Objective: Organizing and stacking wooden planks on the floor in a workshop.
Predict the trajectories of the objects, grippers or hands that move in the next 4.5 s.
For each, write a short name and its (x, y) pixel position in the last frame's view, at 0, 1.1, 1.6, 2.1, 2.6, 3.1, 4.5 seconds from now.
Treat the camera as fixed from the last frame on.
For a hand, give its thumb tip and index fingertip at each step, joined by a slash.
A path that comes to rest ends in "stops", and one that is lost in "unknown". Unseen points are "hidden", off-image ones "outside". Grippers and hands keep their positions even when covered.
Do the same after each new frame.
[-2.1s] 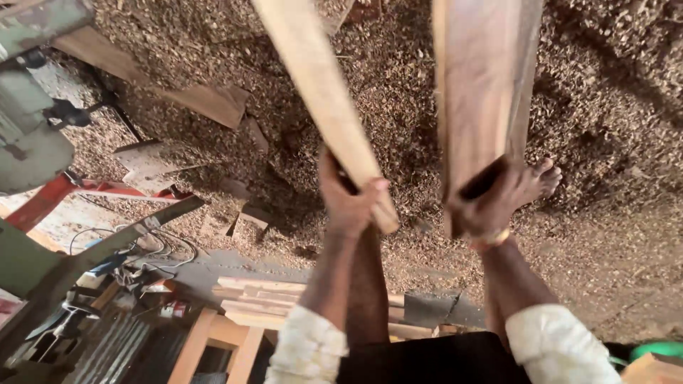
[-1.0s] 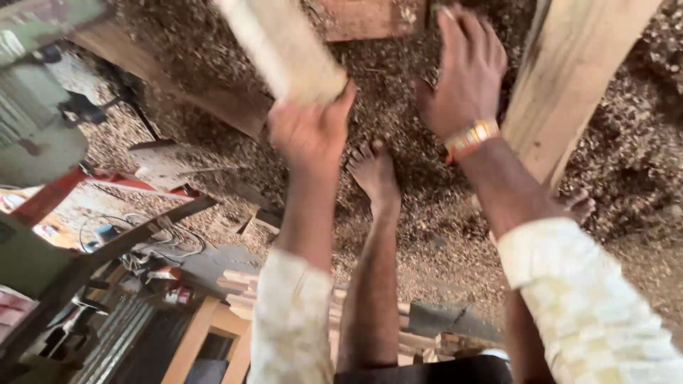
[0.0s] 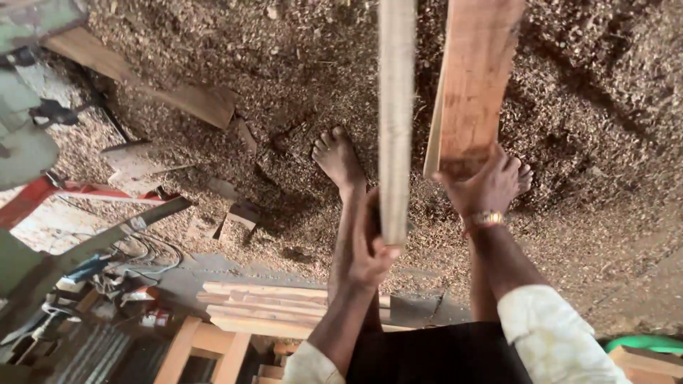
stack of wooden planks: (435, 128) (463, 98) (474, 107) (465, 206) (493, 279) (441, 334) outside
left hand: (399, 250)/(381, 191) (418, 83)/(439, 77) (432, 94)/(443, 75) (438, 232)/(419, 200) (473, 332)/(449, 306) outside/(448, 378) outside
right hand: (436, 179)/(495, 149) (527, 56)/(479, 52) (529, 65)/(477, 67) (508, 188)/(466, 189) (519, 256)/(497, 253) (460, 294)/(463, 284) outside

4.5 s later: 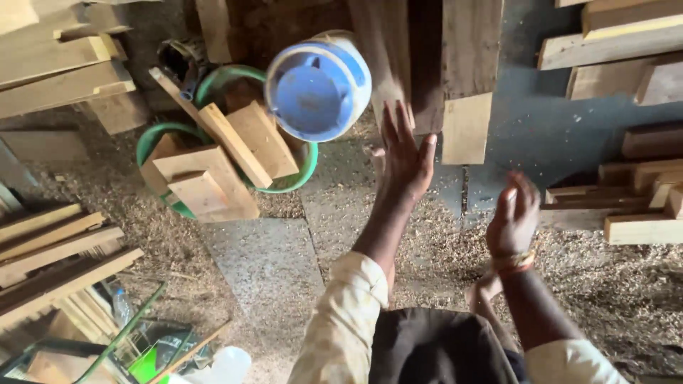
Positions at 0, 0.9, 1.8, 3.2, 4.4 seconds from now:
stack of wooden planks: (395, 53) (371, 56) (384, 49) (428, 57) hidden
left hand: (433, 128)/(400, 94) outside outside (437, 38)/(440, 9) (563, 374)/(557, 366)
right hand: (511, 187)/(515, 170) (471, 84)/(539, 50) (452, 46)/outside (471, 27)/(512, 3) (476, 346)/(481, 345)

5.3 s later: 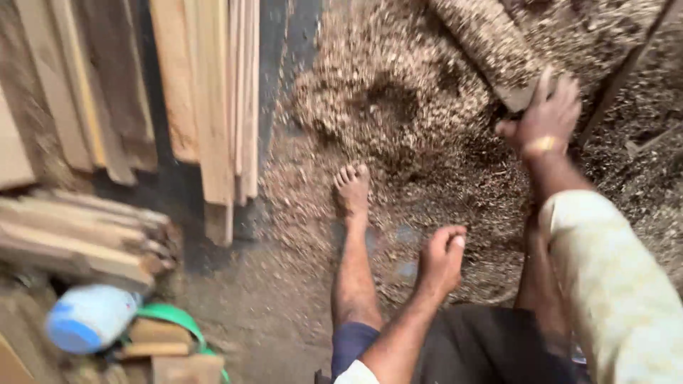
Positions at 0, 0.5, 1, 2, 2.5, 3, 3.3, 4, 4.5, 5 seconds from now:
bundle of pinkish weathered planks: (486, 45) (467, 137) (441, 167) (413, 170) (402, 173) (378, 182) (382, 184) (395, 176) stops
grey-brown plank with pale edge: hidden hidden hidden hidden hidden (487, 149) (484, 126) stops
brown wooden plank: (621, 75) (621, 75) (621, 75) (621, 75) (621, 75) (621, 75) (621, 75) (596, 102) (547, 121) (465, 131)
left hand: (460, 243)/(462, 235) (473, 203)/(440, 181) (473, 230)/(466, 214) (435, 224)/(421, 211) (422, 225)/(409, 214) (403, 228)/(386, 220) (405, 230)/(387, 220) (417, 228)/(397, 217) stops
right hand: (496, 127)/(544, 67) (493, 228)/(518, 170) (531, 97)/(591, 33) (535, 136)/(532, 108) (570, 96)/(573, 59) (546, 182)/(546, 186) (538, 169)/(558, 156) (584, 134)/(614, 137) (506, 230)/(528, 222) (641, 145)/(676, 155)

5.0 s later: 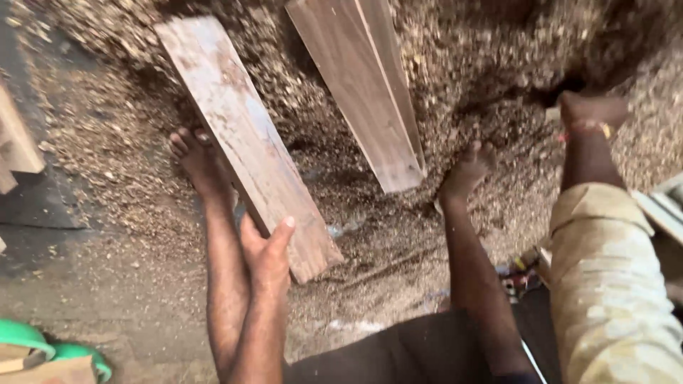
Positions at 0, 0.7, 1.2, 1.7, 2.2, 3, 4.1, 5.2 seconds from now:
bundle of pinkish weathered planks: (249, 147) (244, 155) (249, 150) (251, 147) (249, 151) (251, 143) (242, 155) (19, 236)
light plank with dark knot: (582, 80) (415, 111) (361, 119) (361, 119) (361, 119) (361, 119) hidden hidden
wide dark wooden plank: hidden hidden hidden hidden hidden (533, 118) (383, 125) outside
left hand: (291, 221)/(264, 201) (279, 225)/(251, 204) (285, 224)/(253, 198) (293, 216)/(263, 197) (291, 221)/(259, 201) (286, 217)/(252, 199) (269, 233)/(241, 211) (93, 297)/(110, 261)
right hand: (563, 97)/(592, 110) (463, 213)/(460, 204) (475, 154)/(483, 148) (504, 71)/(548, 59) (469, 152)/(485, 140) (472, 149)/(485, 141) (392, 196)/(412, 169) outside

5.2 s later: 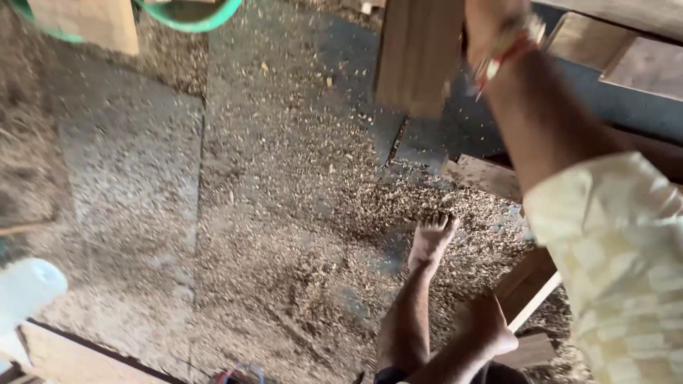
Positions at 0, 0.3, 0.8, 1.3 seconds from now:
bundle of pinkish weathered planks: (525, 290) (523, 293) (505, 322) (488, 325)
brown wooden plank: (528, 350) (528, 350) (528, 350) (475, 335)
left hand: (495, 333)/(472, 294) (513, 345)/(484, 301) (477, 355)/(470, 316) (463, 356)/(466, 319)
right hand: (436, 39)/(448, 34) (437, 105)/(457, 77) (548, 364)/(550, 363) (475, 338)/(488, 361)

